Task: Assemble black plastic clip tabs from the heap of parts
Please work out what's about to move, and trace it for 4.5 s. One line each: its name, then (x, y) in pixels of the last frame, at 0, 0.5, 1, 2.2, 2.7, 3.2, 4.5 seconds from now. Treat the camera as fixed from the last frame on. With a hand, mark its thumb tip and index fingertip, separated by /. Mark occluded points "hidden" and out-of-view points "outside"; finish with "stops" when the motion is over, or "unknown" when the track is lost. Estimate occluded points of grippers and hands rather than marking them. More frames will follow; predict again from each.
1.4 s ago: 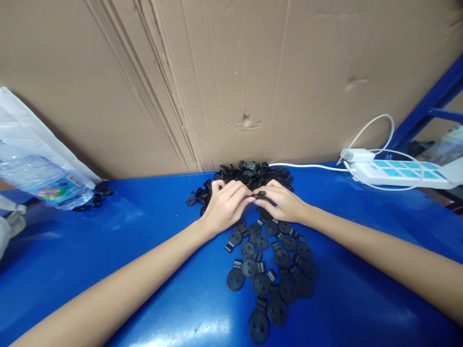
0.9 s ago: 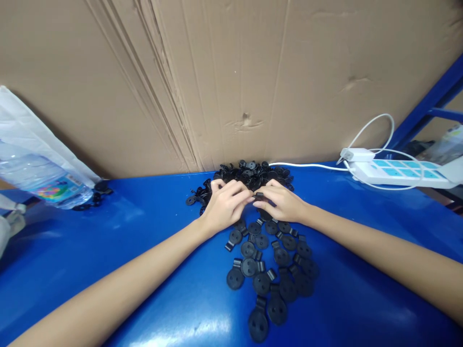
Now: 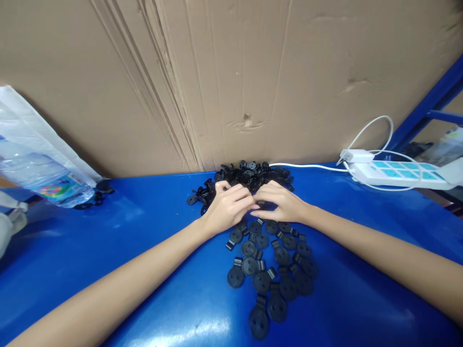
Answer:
left hand: (257, 203)/(249, 207) (259, 205)/(249, 209) (259, 206)/(251, 205) (250, 196)/(251, 199) stops
right hand: (253, 214)/(255, 208) (255, 210)/(263, 213) (260, 203)/(256, 208) (265, 198)/(260, 202) (266, 197)/(261, 203) (267, 198)/(262, 203) (261, 202)/(254, 193)

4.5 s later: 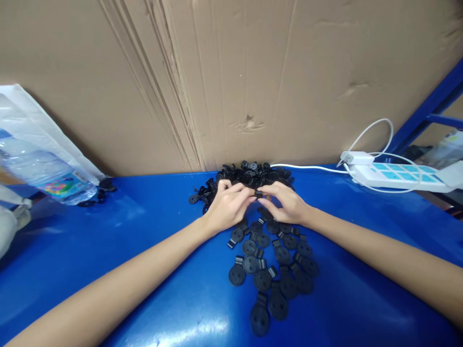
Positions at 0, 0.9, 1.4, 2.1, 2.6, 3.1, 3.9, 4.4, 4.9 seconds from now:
black plastic clip tab: (259, 195) (256, 192) (256, 193) (253, 213) stops
left hand: (254, 197)/(253, 198) (254, 195)/(255, 189) (256, 198)/(255, 187) (247, 191)/(249, 181) (248, 191)/(251, 185) (249, 191)/(252, 186) (250, 189)/(252, 184) (246, 187)/(251, 183) (246, 187)/(250, 183)
right hand: (263, 201)/(256, 192) (264, 196)/(256, 193) (262, 197)/(260, 192) (258, 205)/(248, 203) (268, 185)/(260, 181) (265, 189)/(262, 193) (268, 191)/(265, 199) (268, 195)/(257, 199) (264, 189)/(258, 189)

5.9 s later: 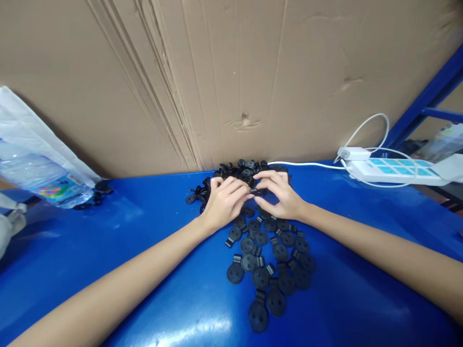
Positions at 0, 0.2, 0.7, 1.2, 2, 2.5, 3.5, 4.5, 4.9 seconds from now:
left hand: (252, 195)/(249, 195) (252, 197)/(250, 201) (256, 201)/(254, 198) (257, 203)/(253, 199) (253, 198)/(247, 201) (253, 196)/(248, 196) (254, 197)/(249, 198) (258, 204)/(249, 193) (254, 200)/(248, 198)

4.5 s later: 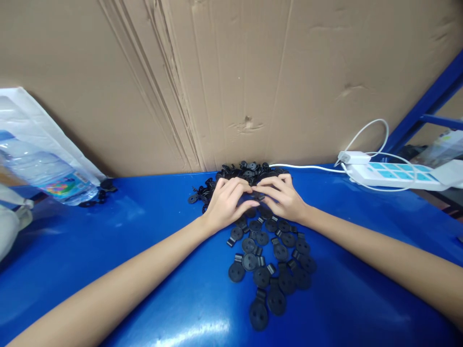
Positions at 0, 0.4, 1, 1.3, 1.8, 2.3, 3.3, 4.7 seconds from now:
black plastic clip tab: (258, 195) (258, 196) (260, 200) (259, 201) (261, 201) (260, 201) (259, 196) (282, 209)
left hand: (259, 204)/(250, 193) (255, 200)/(249, 198) (255, 200)/(247, 205) (258, 205)/(254, 200) (258, 205)/(254, 202) (260, 207)/(253, 206) (255, 199)/(254, 195) (252, 199)/(255, 196)
right hand: (262, 195)/(253, 192) (263, 194)/(256, 190) (267, 198)/(260, 202) (265, 197)/(260, 200) (266, 196)/(259, 196) (264, 197)/(255, 195) (261, 199)/(257, 199) (270, 197)/(262, 197)

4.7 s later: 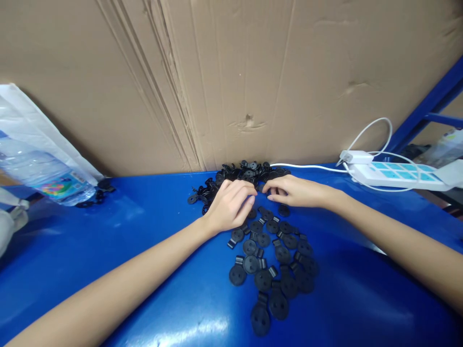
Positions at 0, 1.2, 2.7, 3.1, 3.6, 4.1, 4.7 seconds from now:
black plastic clip tab: (266, 190) (259, 192) (266, 202) (268, 202) (268, 202) (266, 204) (259, 194)
left hand: (253, 199)/(256, 197) (252, 195)/(253, 193) (256, 200)/(251, 205) (257, 202)/(254, 204) (261, 206)/(254, 204) (257, 202)/(251, 209) (255, 198)/(249, 202)
right hand: (271, 197)/(263, 198) (257, 198)/(263, 201) (254, 207)/(262, 210) (255, 208)/(265, 211) (256, 207)/(265, 212) (256, 209)/(260, 213) (262, 201)/(266, 206)

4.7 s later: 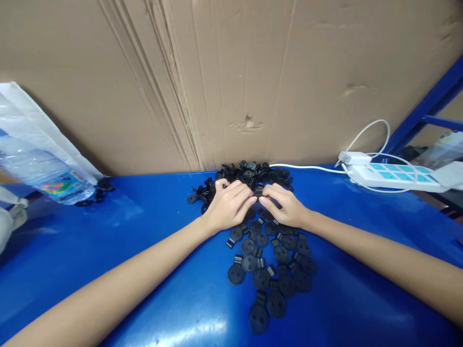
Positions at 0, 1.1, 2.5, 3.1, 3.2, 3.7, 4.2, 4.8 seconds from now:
left hand: (255, 198)/(248, 202) (255, 199)/(249, 201) (258, 202)/(251, 204) (258, 203)/(252, 205) (258, 203)/(252, 206) (258, 203)/(253, 200) (256, 199)/(256, 197) (255, 199)/(258, 196)
right hand: (261, 201)/(266, 206) (259, 203)/(269, 208) (266, 200)/(257, 198) (265, 203)/(259, 202) (264, 202)/(258, 202) (264, 202)/(258, 198) (263, 202)/(257, 195) (263, 202)/(262, 201)

